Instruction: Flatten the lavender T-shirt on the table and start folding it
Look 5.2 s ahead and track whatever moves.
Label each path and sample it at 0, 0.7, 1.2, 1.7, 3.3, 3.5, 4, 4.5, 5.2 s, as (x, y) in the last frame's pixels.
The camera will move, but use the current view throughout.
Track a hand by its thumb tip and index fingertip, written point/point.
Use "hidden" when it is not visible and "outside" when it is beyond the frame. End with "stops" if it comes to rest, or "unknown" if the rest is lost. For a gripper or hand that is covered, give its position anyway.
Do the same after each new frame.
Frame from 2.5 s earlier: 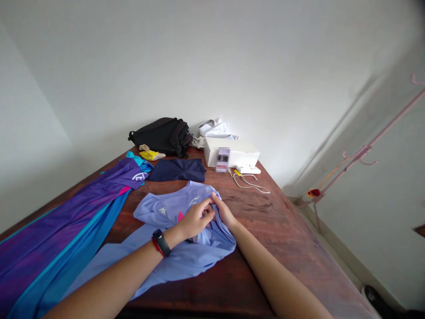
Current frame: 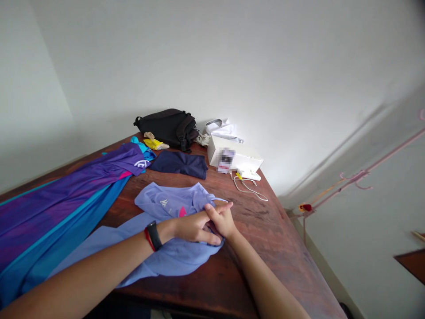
lavender T-shirt: (178, 245) (179, 241) (180, 243) (182, 244) (186, 241) (187, 241) (189, 243) (193, 239) (199, 234)
left hand: (220, 244)/(232, 206) (215, 217)/(229, 207) (219, 221)/(229, 210) (217, 222)/(231, 212) (205, 216)/(204, 201) (206, 216)/(206, 204) (207, 223)/(213, 219) (203, 201)/(204, 200) (181, 178)/(186, 175)
right hand: (204, 205)/(215, 217) (227, 186)/(220, 192) (222, 191)/(219, 192) (225, 189)/(222, 190) unknown

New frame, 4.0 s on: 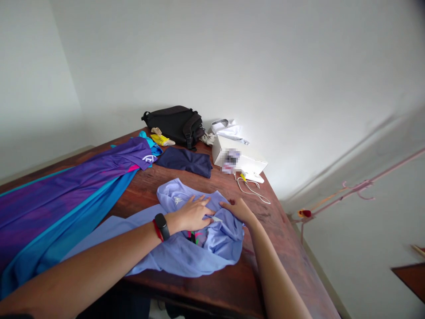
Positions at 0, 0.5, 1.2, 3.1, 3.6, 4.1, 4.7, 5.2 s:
lavender T-shirt: (193, 238) (196, 236) (202, 231) hidden outside (194, 254) (191, 255) (194, 252)
left hand: (211, 221)/(216, 217) (208, 199)/(209, 198) (187, 175)/(192, 173) unknown
right hand: (221, 203)/(221, 207) (239, 190)/(237, 193) (254, 187)/(248, 190) unknown

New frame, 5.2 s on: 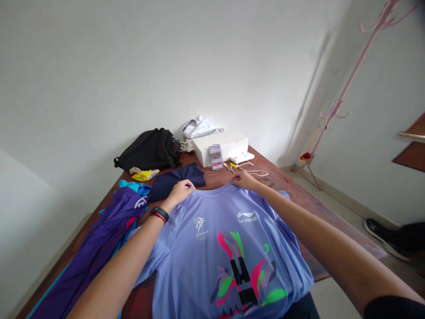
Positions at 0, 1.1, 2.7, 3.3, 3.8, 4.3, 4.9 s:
lavender T-shirt: (227, 261) (224, 267) (220, 259) (225, 274) (235, 305) (234, 301) (234, 300)
left hand: (195, 188)/(193, 190) (172, 282)/(159, 298) (164, 225)/(161, 231) (160, 269)/(167, 264) (162, 302)/(155, 308) (175, 256)/(175, 262) (188, 237)/(184, 243)
right hand: (231, 182)/(232, 182) (285, 217)/(295, 229) (267, 192)/(272, 196) (279, 225)/(275, 208) (315, 283)/(294, 245) (257, 218)/(256, 210) (245, 217)/(251, 216)

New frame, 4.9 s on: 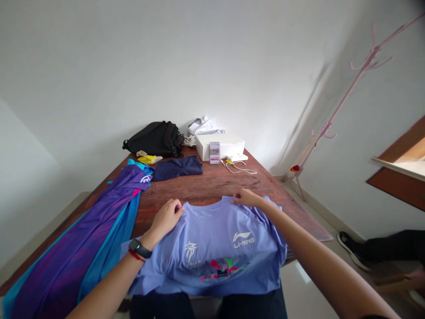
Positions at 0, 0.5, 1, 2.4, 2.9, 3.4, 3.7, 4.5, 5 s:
lavender T-shirt: (212, 256) (214, 255) (218, 253) (219, 263) (206, 238) (205, 234) (206, 236) stops
left hand: (184, 207)/(180, 212) (181, 202)/(178, 207) (175, 216)/(172, 220) (136, 182)/(136, 175) (172, 184)/(170, 186) (200, 196)/(198, 183) (201, 194)/(197, 182) (207, 191)/(204, 183) (238, 206)/(234, 194)
right hand: (231, 202)/(237, 202) (237, 191)/(236, 191) (250, 187)/(249, 190) (303, 174)/(296, 172) (228, 179)/(230, 181) (211, 191)/(213, 182) (207, 194)/(213, 183) (211, 191)/(215, 180) (263, 195)/(264, 192)

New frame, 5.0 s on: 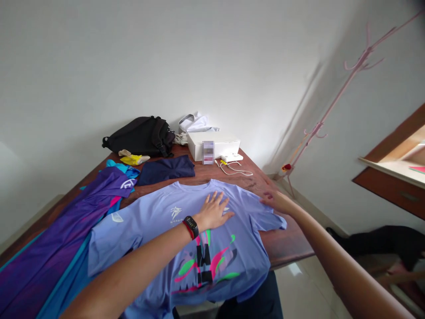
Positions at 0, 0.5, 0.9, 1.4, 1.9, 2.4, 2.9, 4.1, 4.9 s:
left hand: (234, 215)/(229, 199) (250, 224)/(244, 209) (262, 229)/(264, 229) (254, 222)/(247, 205) (226, 183)/(233, 194) (226, 205)/(221, 190) (242, 188)/(238, 181) (230, 193)/(234, 185) (243, 208)/(243, 196)
right hand: (260, 200)/(261, 196) (266, 203)/(276, 206) (270, 186)/(271, 189) (267, 193)/(265, 185) (228, 190)/(227, 184) (241, 222)/(244, 207) (259, 225)/(257, 229) (268, 207)/(273, 212) (263, 209)/(264, 207)

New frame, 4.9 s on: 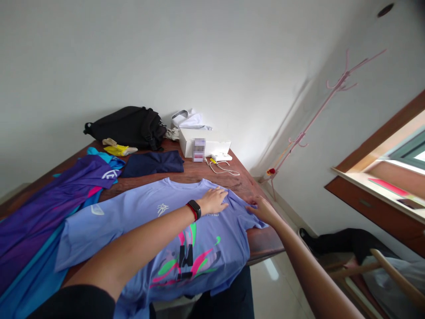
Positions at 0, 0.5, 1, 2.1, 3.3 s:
left hand: (228, 205)/(229, 194) (236, 217)/(233, 198) (248, 240)/(248, 218) (224, 205)/(223, 198) (258, 308)/(243, 280)
right hand: (246, 208)/(247, 205) (255, 197)/(256, 198) (253, 203)/(254, 201) (219, 187)/(220, 181) (214, 203)/(214, 193)

